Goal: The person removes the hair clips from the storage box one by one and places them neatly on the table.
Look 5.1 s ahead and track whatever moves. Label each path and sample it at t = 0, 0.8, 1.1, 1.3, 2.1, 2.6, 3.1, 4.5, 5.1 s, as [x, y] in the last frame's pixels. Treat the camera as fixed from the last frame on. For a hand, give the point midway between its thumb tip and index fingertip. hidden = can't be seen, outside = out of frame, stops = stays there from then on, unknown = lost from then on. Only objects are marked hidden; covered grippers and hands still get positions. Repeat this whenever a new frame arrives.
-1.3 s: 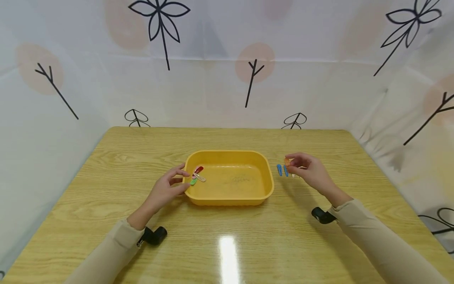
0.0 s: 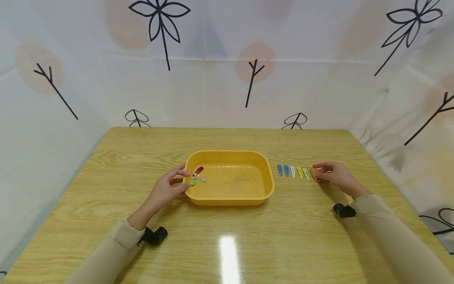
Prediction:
right hand: [322, 172] [320, 172] [320, 171] [321, 170] [310, 159] [295, 156] [278, 152] [232, 158] [218, 168]

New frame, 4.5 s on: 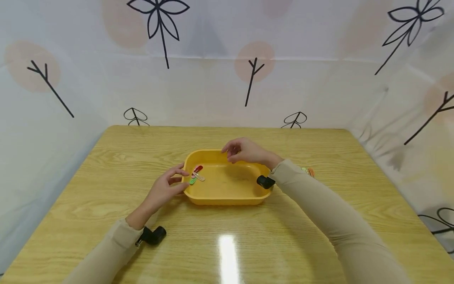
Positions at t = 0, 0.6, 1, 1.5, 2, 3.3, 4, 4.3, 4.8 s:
beige hair clip: [200, 177] [200, 177] [200, 177] [199, 179] [198, 175] [198, 171] [213, 162] [225, 159] [240, 159]
right hand: [231, 157] [217, 167] [209, 173] [202, 179] [205, 179] [205, 173] [220, 163] [231, 160] [247, 161]

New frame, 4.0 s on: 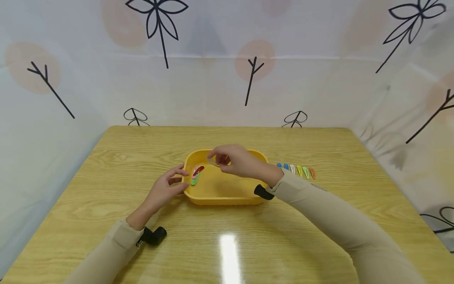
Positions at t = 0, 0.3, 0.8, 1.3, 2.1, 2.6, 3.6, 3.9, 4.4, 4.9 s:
beige hair clip: [212, 162] [224, 158] [239, 158] [255, 163] [276, 164] [289, 165] [318, 170] [319, 173] stops
right hand: [219, 163] [231, 160] [247, 160] [262, 163] [284, 165] [297, 165] [327, 168] stops

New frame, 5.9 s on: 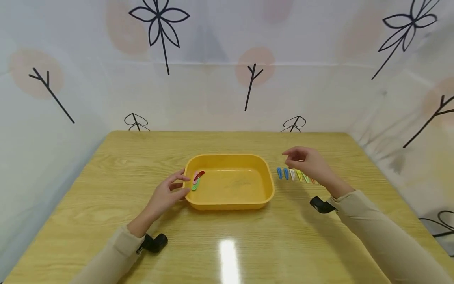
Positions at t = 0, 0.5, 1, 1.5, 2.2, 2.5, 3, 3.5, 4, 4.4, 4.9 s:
red hair clip: [199, 175] [199, 175] [199, 175] [199, 175] [199, 175] [196, 174] [197, 180] [202, 177] [202, 178] [202, 171] [205, 168]
right hand: [291, 159] [259, 158] [236, 161] [222, 166] [213, 175] [208, 175] [204, 179] [208, 178] [209, 177] [208, 173] [210, 170]

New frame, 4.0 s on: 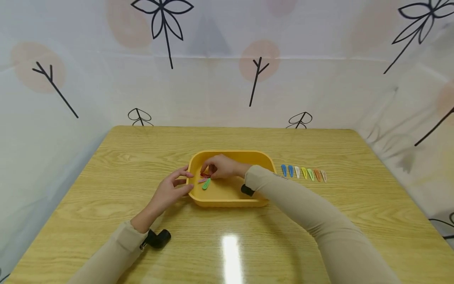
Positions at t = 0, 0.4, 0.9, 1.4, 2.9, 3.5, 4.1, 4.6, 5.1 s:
red hair clip: [206, 175] [206, 169] [208, 165] [221, 163] [285, 168] [296, 169] [315, 169] [330, 171] [331, 176]
right hand: [212, 175] [211, 170] [214, 167] [226, 165] [289, 168] [303, 170] [323, 168] [339, 172] [339, 176]

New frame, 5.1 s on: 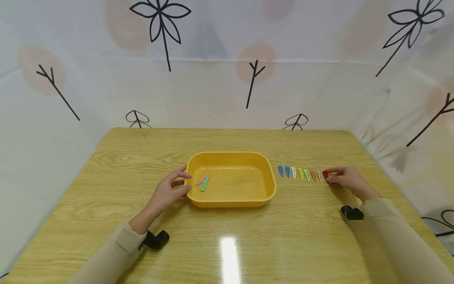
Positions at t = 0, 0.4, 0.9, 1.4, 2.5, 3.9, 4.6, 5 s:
right hand: [333, 176] [333, 176] [333, 170] [324, 163] [293, 152] [246, 154] [227, 165] [219, 174]

